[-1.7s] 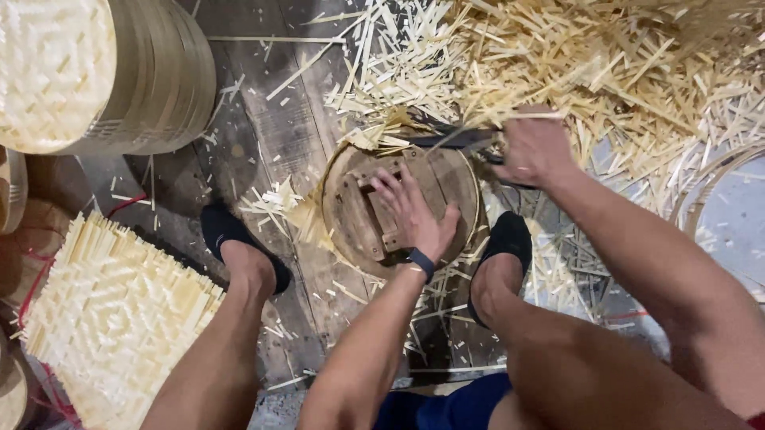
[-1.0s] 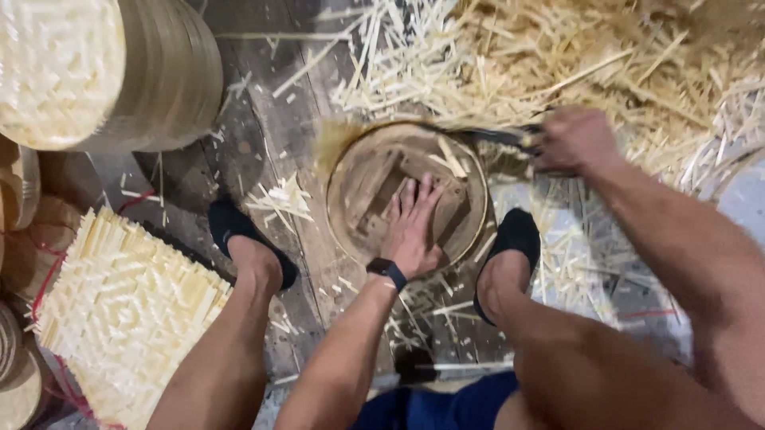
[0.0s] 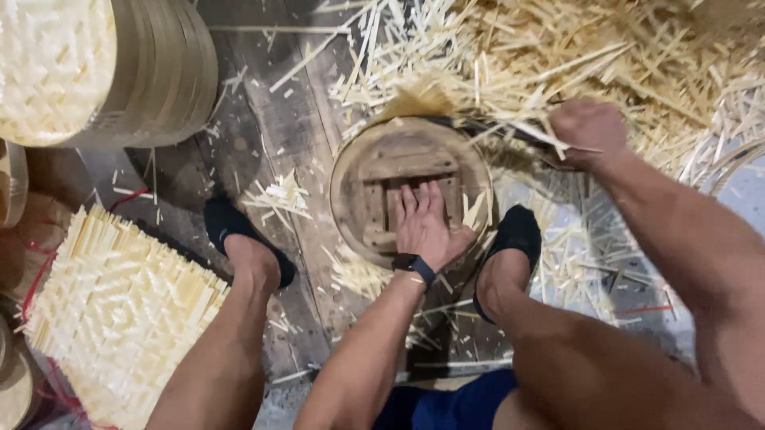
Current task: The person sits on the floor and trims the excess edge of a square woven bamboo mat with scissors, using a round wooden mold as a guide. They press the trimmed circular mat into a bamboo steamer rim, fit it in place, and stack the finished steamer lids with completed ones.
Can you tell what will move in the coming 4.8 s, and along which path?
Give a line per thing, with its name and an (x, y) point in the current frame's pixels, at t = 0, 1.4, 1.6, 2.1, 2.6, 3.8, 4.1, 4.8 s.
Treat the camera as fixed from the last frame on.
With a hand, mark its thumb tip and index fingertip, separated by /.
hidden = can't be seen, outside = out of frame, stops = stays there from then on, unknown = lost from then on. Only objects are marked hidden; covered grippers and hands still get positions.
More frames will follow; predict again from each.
large black scissors: (514, 135) (478, 132) (513, 98) (606, 91) stops
round wooden mold: (411, 193) (417, 204) (420, 203) (429, 219) (427, 215) (422, 204) (423, 167) (406, 161)
round woven bamboo steamer lid: (411, 193) (417, 204) (419, 203) (419, 220) (416, 216) (423, 204) (423, 166) (399, 158)
left hand: (467, 228)/(429, 179) (414, 252)/(438, 226) (413, 261)/(438, 229) (442, 149)/(429, 127) (475, 152)/(454, 147) (356, 235)/(356, 241) (387, 225)/(383, 240) (375, 225)/(352, 217)
right hand: (532, 151)/(554, 136) (513, 152)/(528, 126) (557, 128)/(565, 115) (508, 208)/(523, 171) (495, 209)/(499, 206) (495, 217)/(500, 209) (495, 201)/(495, 197) (456, 171)/(460, 143)

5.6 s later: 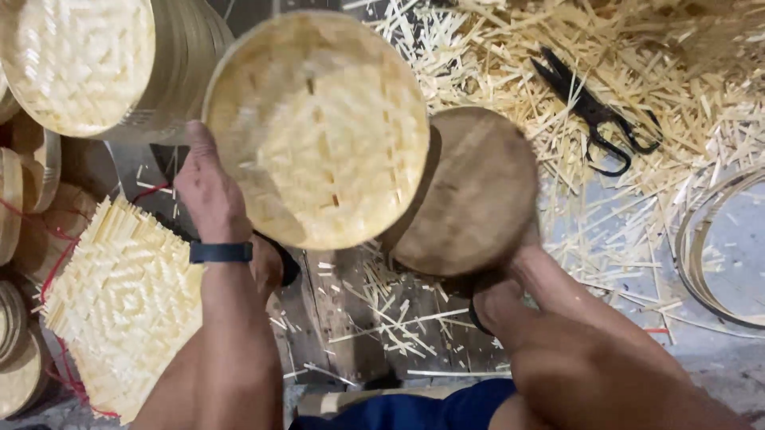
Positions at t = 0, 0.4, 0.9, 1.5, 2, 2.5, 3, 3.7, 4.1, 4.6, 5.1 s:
round wooden mold: (464, 191) (458, 251) (431, 222) (394, 182) (394, 182) (394, 182) (394, 182) (394, 182) (394, 182) (394, 182) hidden
round woven bamboo steamer lid: (317, 131) (405, 174) (426, 172) (24, 57) (41, 78) (62, 119) stops
square woven bamboo mat: (129, 303) (129, 303) (129, 303) (129, 303) (129, 303) (150, 303) (25, 328) (423, 185) (415, 176) (438, 158) (410, 172)
square woven bamboo mat: hidden hidden hidden hidden hidden hidden (128, 252) (151, 264) stops
left hand: (196, 128)/(221, 152) (318, 127)/(322, 139) (466, 262)/(475, 234) (144, 118)/(143, 84) (153, 115)/(149, 92) (250, 276)/(180, 284) (10, 312)/(23, 308) (410, 303)/(410, 267) (344, 202)/(338, 205) (400, 234)/(393, 225) (340, 196)/(328, 193)
right hand: (509, 186)/(474, 184) (518, 196)/(496, 205) (539, 75)/(526, 81) (564, 204)/(557, 199) (530, 208)/(522, 207) (508, 218)/(506, 221) (504, 206)/(499, 214) (502, 187)/(514, 182) (491, 189)/(511, 175) (433, 223)/(432, 194) (418, 222)/(414, 185)

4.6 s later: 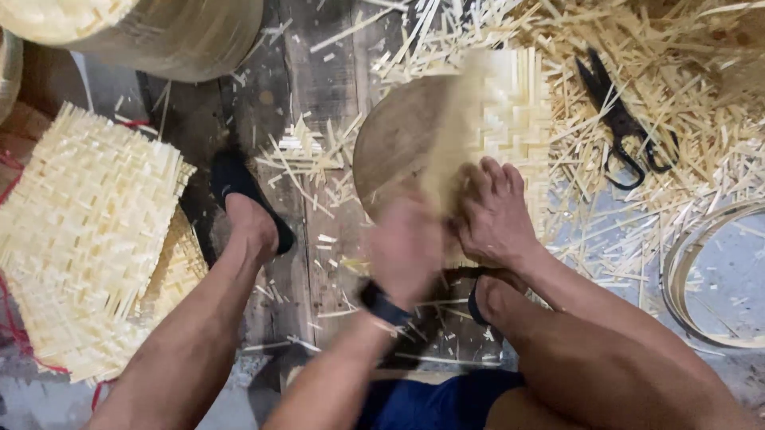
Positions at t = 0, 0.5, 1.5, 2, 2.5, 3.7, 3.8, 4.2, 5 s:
square woven bamboo mat: (478, 149) (437, 159) (426, 150) (440, 154) stops
thin bamboo rim hoop: hidden hidden outside (514, 76) (466, 114) (437, 142) (436, 137) (442, 145) (445, 151)
left hand: (431, 224)/(427, 212) (355, 172)/(342, 166) (354, 164)/(306, 132) (316, 73)/(350, 91) (288, 100)/(307, 119) (352, 158)/(340, 137) (349, 158)/(338, 139) (356, 157)/(350, 146) (359, 164)/(353, 159)
right hand: (454, 217)/(460, 186) (442, 213)/(445, 173) (758, 313)/outside (691, 233)/(737, 171) (658, 61)/(652, 5) (527, 138)/(538, 117) (527, 135)/(537, 119) (534, 135)/(542, 129) (534, 152)/(542, 145)

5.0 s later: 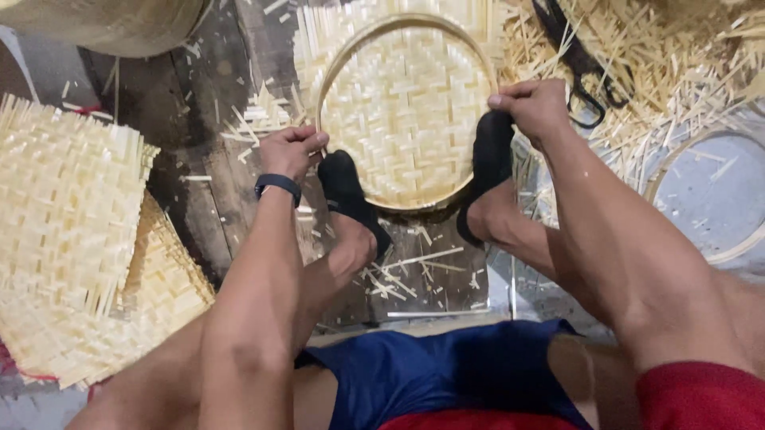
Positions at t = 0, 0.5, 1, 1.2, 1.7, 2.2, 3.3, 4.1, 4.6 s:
large black scissors: (577, 57) (577, 57) (577, 57) (577, 57) (577, 57) (577, 57) (577, 57) (518, 113) (482, 102)
round wooden mold: hidden hidden hidden hidden hidden hidden (409, 122) (395, 121) (394, 126)
square woven bamboo mat: (406, 107) (430, 76) (425, 110) (416, 123) (417, 126) (398, 72) (408, 122) (394, 122) (394, 126)
thin bamboo rim hoop: (408, 112) (431, 82) (423, 119) (414, 129) (416, 128) (397, 77) (408, 123) (394, 122) (394, 126)
left hand: (322, 134)/(315, 130) outside (406, 9)/(395, 30) (396, 28)/(386, 47) (359, 36)/(348, 56) (275, 47)/(277, 65) (310, 88)/(310, 94) (443, 125)/(409, 70) (445, 152)/(423, 82)
right hand: (494, 102)/(500, 95) (397, 193)/(383, 152) (435, 2)/(441, 19) outside/(457, 15) (479, 32)/(474, 65) unknown

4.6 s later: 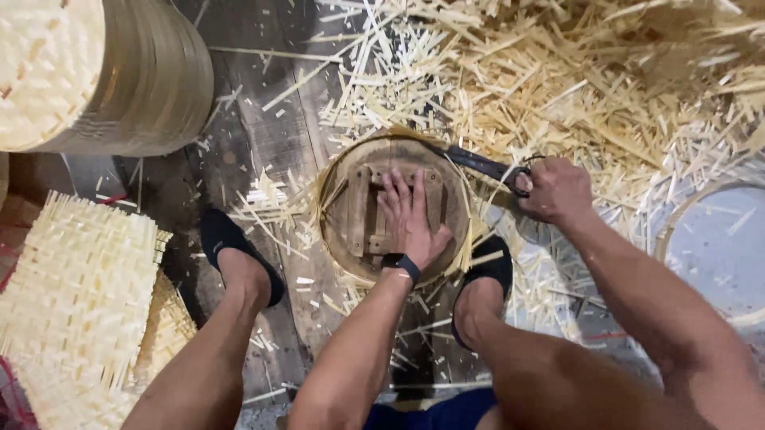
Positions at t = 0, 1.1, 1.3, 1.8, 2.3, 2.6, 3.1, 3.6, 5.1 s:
large black scissors: (493, 170) (463, 156) (454, 151) (457, 154) (474, 156) (467, 153) (474, 156) (483, 154) (455, 154)
left hand: (448, 229)/(417, 168) (447, 210)/(400, 186) (444, 219)/(396, 195) (444, 248)/(416, 202) (433, 267)/(424, 214) (423, 276)/(426, 222) (449, 219)/(390, 176) (437, 248)/(413, 182) (443, 252)/(412, 206)
right hand: (515, 189)/(536, 182) (487, 175)/(522, 165) (489, 169)/(510, 155) (496, 177)/(521, 169) (510, 167)/(528, 163) (503, 171)/(526, 157) (486, 181)/(524, 160) (497, 174)/(523, 158) (487, 173)/(509, 155)

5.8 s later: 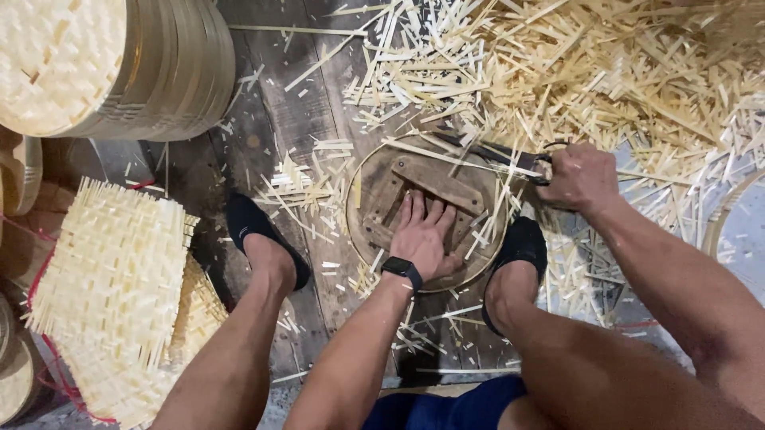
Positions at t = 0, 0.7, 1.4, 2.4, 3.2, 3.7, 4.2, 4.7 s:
large black scissors: (508, 158) (538, 125) (576, 87) (576, 120) stops
round wooden mold: (427, 211) (419, 217) (415, 219) (415, 220) (417, 188) (420, 185) (397, 183) (543, 206)
square woven bamboo mat: (427, 211) (418, 217) (415, 218) (415, 220) (419, 187) (423, 184) (396, 183) (407, 165)
thin bamboo rim hoop: (427, 211) (418, 217) (415, 218) (415, 220) (419, 187) (423, 184) (396, 183) (407, 165)
left hand: (455, 261)/(449, 204) (424, 270)/(444, 221) (438, 229)/(433, 220) (392, 148)/(384, 157) (377, 249)/(376, 247) (407, 257)/(404, 263) (385, 249)/(352, 234) (356, 213)/(344, 179)
right hand: (537, 186)/(562, 168) (568, 158)/(586, 150) (572, 131)/(611, 113) (481, 226)/(492, 222) (491, 202)/(494, 198) (495, 217)/(499, 216) (463, 171)/(464, 154) (590, 124)/(523, 125)

